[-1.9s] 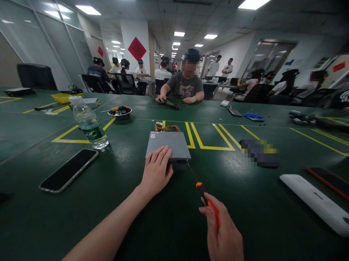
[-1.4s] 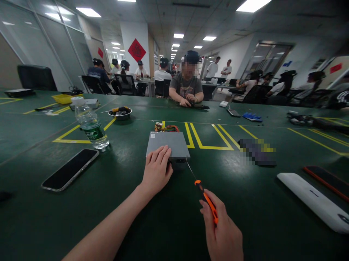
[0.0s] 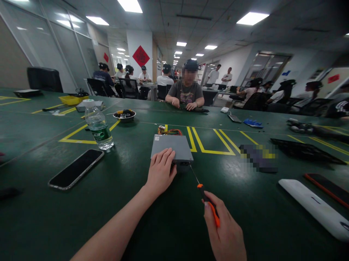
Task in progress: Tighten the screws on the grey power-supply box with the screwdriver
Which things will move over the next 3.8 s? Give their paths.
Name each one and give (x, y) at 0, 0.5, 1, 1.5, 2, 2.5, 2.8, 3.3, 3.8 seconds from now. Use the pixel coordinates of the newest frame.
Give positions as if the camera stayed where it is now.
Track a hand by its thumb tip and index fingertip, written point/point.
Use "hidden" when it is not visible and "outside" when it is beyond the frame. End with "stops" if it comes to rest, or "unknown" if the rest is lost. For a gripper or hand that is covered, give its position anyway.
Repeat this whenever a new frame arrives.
orange and black screwdriver: (202, 192) (194, 193) (192, 190) (193, 187) (191, 188) (185, 190) (187, 190) stops
right hand: (206, 208)/(204, 194) (199, 208)/(196, 195) (195, 207)/(192, 193) (194, 206)/(192, 189) (194, 208)/(190, 194) (185, 214)/(180, 194) (188, 213)/(186, 196) stops

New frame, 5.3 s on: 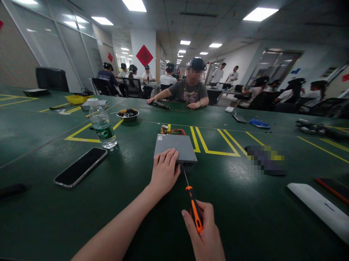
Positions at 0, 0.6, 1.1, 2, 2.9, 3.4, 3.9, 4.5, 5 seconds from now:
orange and black screwdriver: (190, 194) (189, 194) (213, 195) (206, 195) (203, 194) (205, 194) (208, 192) (206, 194) (204, 194)
right hand: (188, 207)/(192, 205) (197, 201)/(181, 204) (218, 207)/(215, 213) (209, 213)/(208, 205) (206, 214)/(207, 199) (204, 213)/(209, 197) (210, 213)/(209, 196) (209, 216)/(206, 196) (205, 217)/(204, 198)

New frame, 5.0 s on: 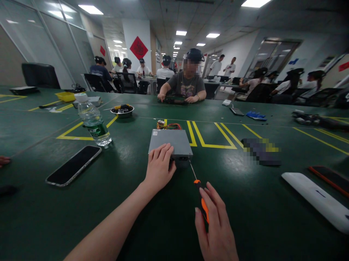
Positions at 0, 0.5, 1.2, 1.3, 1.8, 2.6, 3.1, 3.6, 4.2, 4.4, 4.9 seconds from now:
orange and black screwdriver: (198, 187) (197, 188) (200, 187) (203, 187) (190, 186) (192, 182) (186, 187) (187, 193) stops
right hand: (199, 209)/(199, 191) (198, 209)/(198, 191) (202, 207)/(204, 192) (206, 208)/(207, 193) (194, 206)/(195, 189) (197, 201)/(195, 187) (183, 207)/(182, 199) (183, 222)/(180, 213) (183, 243)/(178, 219) (186, 246)/(184, 216) (185, 233)/(187, 221)

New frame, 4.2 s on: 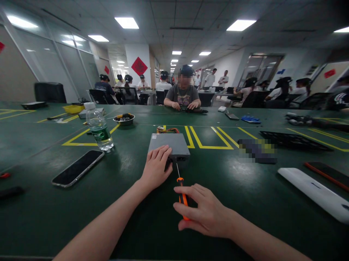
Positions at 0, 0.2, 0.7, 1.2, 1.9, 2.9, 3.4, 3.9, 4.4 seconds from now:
orange and black screwdriver: (181, 184) (182, 184) (181, 183) (182, 183) (181, 183) (183, 184) (188, 180) stops
right hand: (180, 227)/(175, 206) (183, 228)/(181, 203) (182, 218)/(184, 206) (190, 205)/(181, 199) (181, 214)/(178, 205) (185, 212)/(184, 206) (189, 197)/(187, 193) (190, 196)/(187, 192) (191, 193)/(188, 192)

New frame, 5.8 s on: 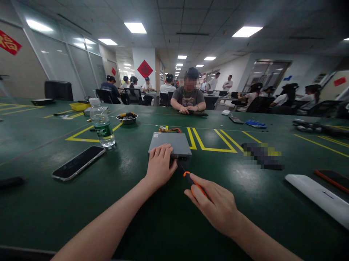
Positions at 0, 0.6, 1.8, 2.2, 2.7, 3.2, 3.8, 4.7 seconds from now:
orange and black screwdriver: (189, 178) (186, 180) (202, 177) (197, 180) (195, 181) (197, 181) (195, 183) (201, 180)
right hand: (190, 192)/(190, 191) (191, 194)/(188, 194) (207, 187)/(205, 188) (203, 201)/(197, 192) (199, 213)/(193, 197) (198, 210)/(196, 199) (193, 216)/(194, 201) (203, 194)/(201, 192)

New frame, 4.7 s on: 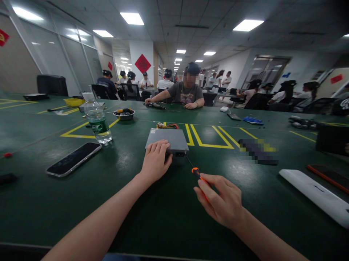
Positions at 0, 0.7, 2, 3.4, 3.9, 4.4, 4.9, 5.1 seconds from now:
orange and black screwdriver: (197, 175) (195, 174) (196, 173) (191, 177) (184, 175) (184, 174) (178, 177) (177, 177)
right hand: (199, 188)/(197, 187) (195, 192)/(196, 184) (197, 190)/(194, 188) (197, 196)/(191, 195) (190, 192)/(185, 191) (188, 192)/(182, 191) (178, 202)/(171, 195) (178, 209)/(171, 193)

